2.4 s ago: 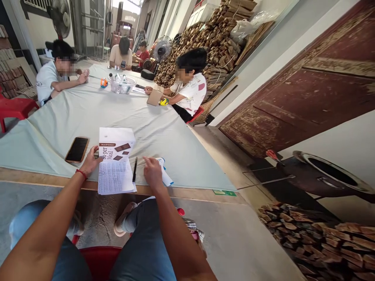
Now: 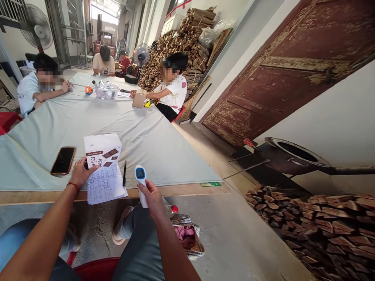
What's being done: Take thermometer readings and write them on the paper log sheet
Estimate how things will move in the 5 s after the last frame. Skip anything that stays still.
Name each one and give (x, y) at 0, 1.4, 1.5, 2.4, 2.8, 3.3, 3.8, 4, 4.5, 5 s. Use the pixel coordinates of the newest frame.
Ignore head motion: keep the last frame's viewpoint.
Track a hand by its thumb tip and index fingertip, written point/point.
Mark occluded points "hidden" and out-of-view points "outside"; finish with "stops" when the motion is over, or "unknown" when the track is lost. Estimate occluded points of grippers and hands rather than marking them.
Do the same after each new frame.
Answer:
white and blue infrared thermometer: (141, 183) (155, 175) stops
black pen: (124, 173) (149, 173) (145, 174) (135, 172) stops
right hand: (139, 184)/(137, 180) (136, 170)/(136, 171) (132, 171)/(130, 172) (124, 175)/(123, 176) stops

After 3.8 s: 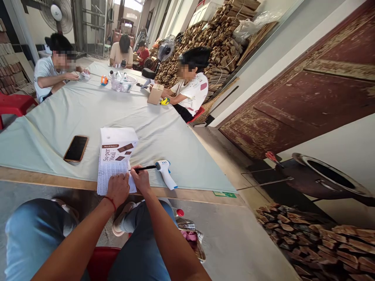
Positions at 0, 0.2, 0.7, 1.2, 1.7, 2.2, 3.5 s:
left hand: (127, 183)/(128, 174) (127, 183)/(128, 174) (127, 183)/(128, 175) (127, 183)/(128, 174) (127, 183)/(128, 174) (127, 183)/(128, 175) (118, 191)/(120, 182)

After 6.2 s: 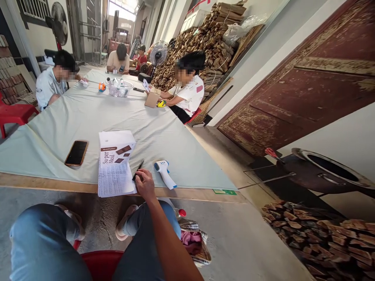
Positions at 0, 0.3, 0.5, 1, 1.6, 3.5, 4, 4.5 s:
white and blue infrared thermometer: (165, 174) (165, 174) (165, 174) (165, 174) (165, 174) (163, 170) (147, 160) (123, 161)
black pen: (138, 169) (139, 169) (139, 169) (139, 168) (139, 169) (133, 164) stops
white Super Meal box: (115, 153) (115, 153) (115, 153) (115, 153) (115, 153) hidden (114, 141) (116, 142)
paper log sheet: (116, 180) (116, 180) (119, 178) (119, 178) (119, 177) (113, 171) stops
right hand: (137, 176)/(134, 174) (137, 176)/(134, 174) (137, 176)/(134, 174) (137, 175)/(134, 174) (137, 176)/(133, 174) (160, 176)/(168, 170) (145, 161)/(143, 168) (122, 163)/(118, 164)

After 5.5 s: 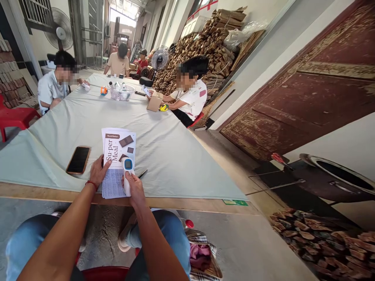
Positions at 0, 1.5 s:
white and blue infrared thermometer: (128, 173) (170, 176)
right hand: (125, 171)/(122, 174) (168, 182)/(173, 179)

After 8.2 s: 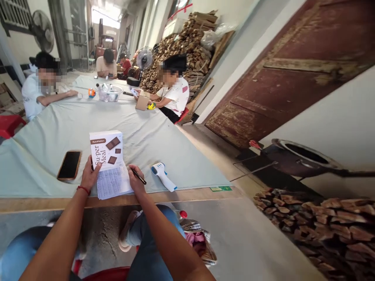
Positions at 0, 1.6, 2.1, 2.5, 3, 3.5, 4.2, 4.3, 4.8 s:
white and blue infrared thermometer: (163, 176) (163, 176) (151, 164) (119, 163) (114, 167) (117, 166) (145, 167) (153, 165) (167, 173)
black pen: (138, 176) (135, 168) stops
white Super Meal box: (107, 151) (104, 143) stops

